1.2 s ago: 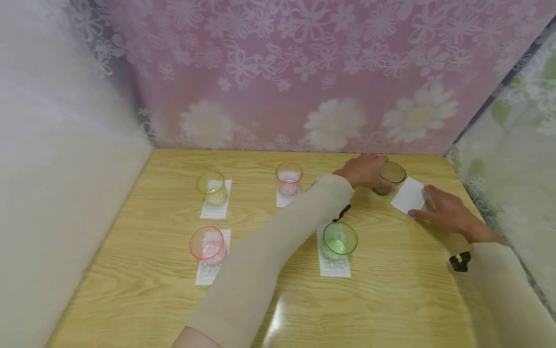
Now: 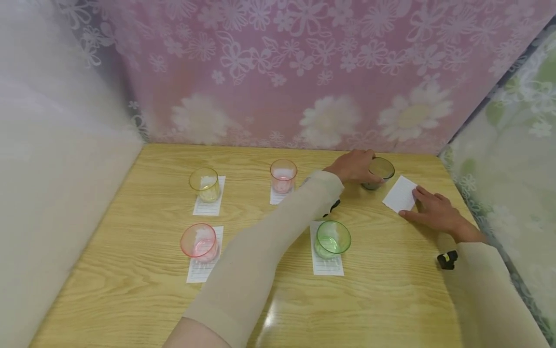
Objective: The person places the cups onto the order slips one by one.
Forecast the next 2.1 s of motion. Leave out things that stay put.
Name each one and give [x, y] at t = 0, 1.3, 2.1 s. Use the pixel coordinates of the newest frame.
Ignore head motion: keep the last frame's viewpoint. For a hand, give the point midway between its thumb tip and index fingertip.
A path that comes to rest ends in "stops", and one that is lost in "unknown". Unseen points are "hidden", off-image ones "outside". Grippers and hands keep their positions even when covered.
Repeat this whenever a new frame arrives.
dark smoky translucent cup: [379, 173] [372, 177] [373, 189]
white paper order slip: [401, 194] [384, 202] [368, 208]
left hand: [385, 169] [379, 173] [377, 185]
right hand: [413, 200] [393, 202] [376, 199]

